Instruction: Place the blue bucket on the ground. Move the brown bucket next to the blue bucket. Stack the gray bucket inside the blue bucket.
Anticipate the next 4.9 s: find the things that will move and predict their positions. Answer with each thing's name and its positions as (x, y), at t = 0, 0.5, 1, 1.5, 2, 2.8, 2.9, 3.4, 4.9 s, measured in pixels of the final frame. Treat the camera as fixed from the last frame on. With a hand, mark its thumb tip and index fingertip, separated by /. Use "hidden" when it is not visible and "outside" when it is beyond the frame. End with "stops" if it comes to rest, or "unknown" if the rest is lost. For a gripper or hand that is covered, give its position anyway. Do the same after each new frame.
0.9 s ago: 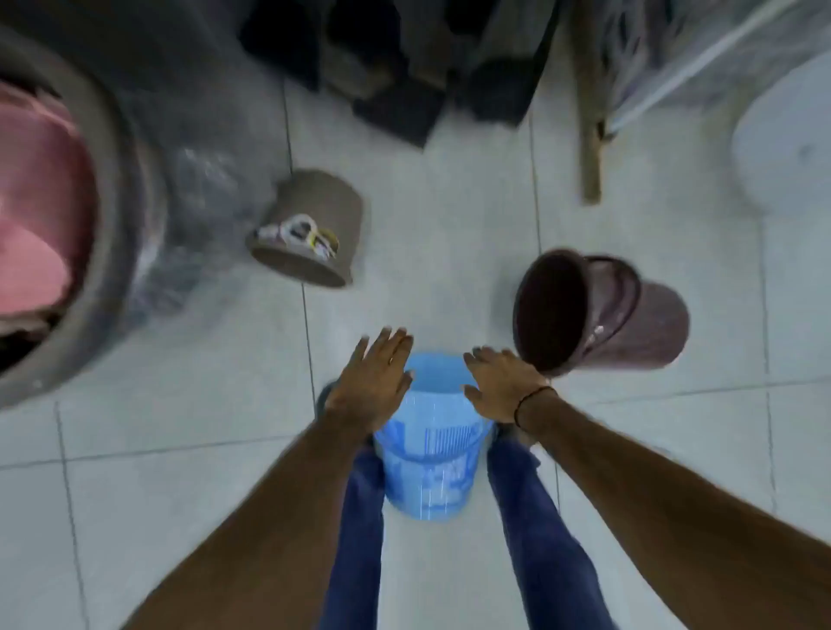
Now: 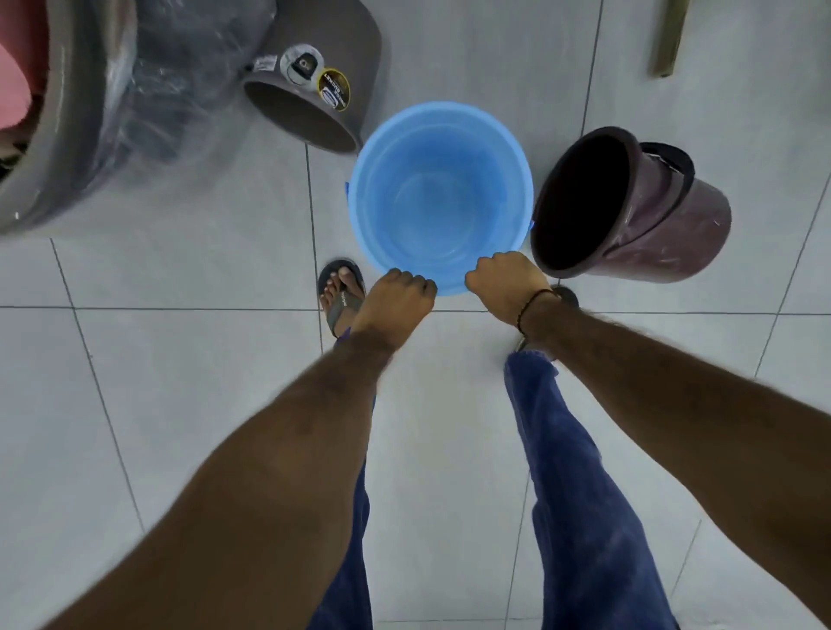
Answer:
blue bucket: (440, 197) (455, 233) stops
dark brown bucket: (628, 208) (628, 208) (643, 207) (635, 166) (646, 198) (653, 183) stops
small gray bucket with stickers: (316, 75) (316, 75) (316, 75) (316, 75) (316, 75) (316, 75) (317, 69) (353, 82) (452, 244)
left hand: (387, 316)/(406, 316) (526, 309)/(534, 285) (618, 244)/(614, 236) (630, 265)/(645, 240) (595, 252)/(620, 229) (313, 129)/(306, 119) (317, 115)/(317, 114) (358, 80)/(365, 65) (442, 305)/(440, 295)
right hand: (494, 283)/(484, 284) (605, 254)/(590, 235) (671, 204)/(677, 207) (718, 255)/(701, 257) (700, 272)/(680, 259) (289, 58)/(263, 52) (268, 78)/(244, 77) (347, 19)/(356, 26) (513, 274)/(505, 261)

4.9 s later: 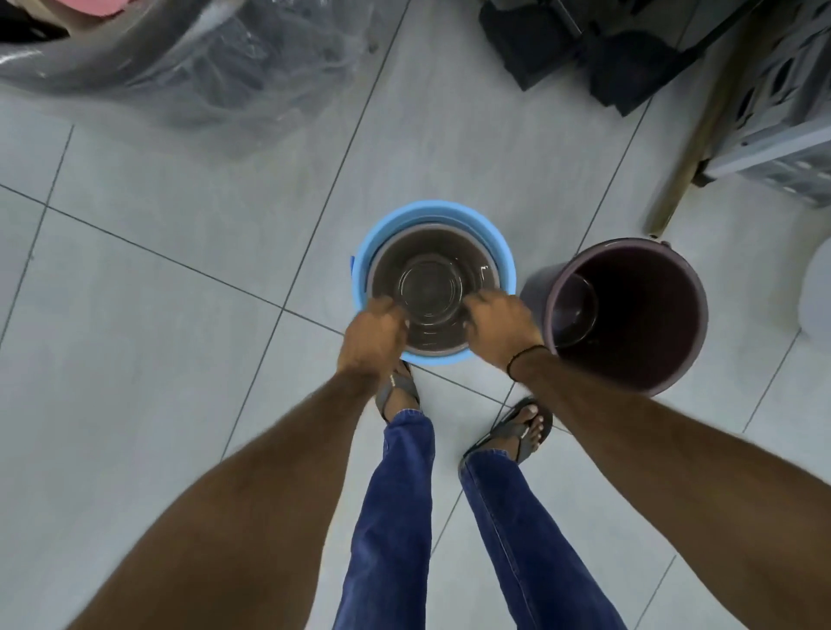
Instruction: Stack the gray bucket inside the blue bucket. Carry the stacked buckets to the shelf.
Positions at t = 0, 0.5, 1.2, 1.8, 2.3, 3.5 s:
blue bucket: (434, 278) (432, 280) (822, 269) (676, 333) (639, 350) hidden
dark brown bucket: (621, 316) (621, 316) hidden hidden (597, 337) hidden
small gray bucket with stickers: (432, 288) (432, 294) (666, 284) (613, 338) (598, 353) hidden
left hand: (399, 326)/(402, 317) (360, 270)/(359, 265) (706, 169)/(689, 156) (621, 300)/(589, 283) (591, 314)/(558, 311) unknown
right hand: (475, 323)/(473, 310) (511, 271)/(503, 273) outside (775, 342)/(751, 334) (710, 350)/(704, 349) unknown

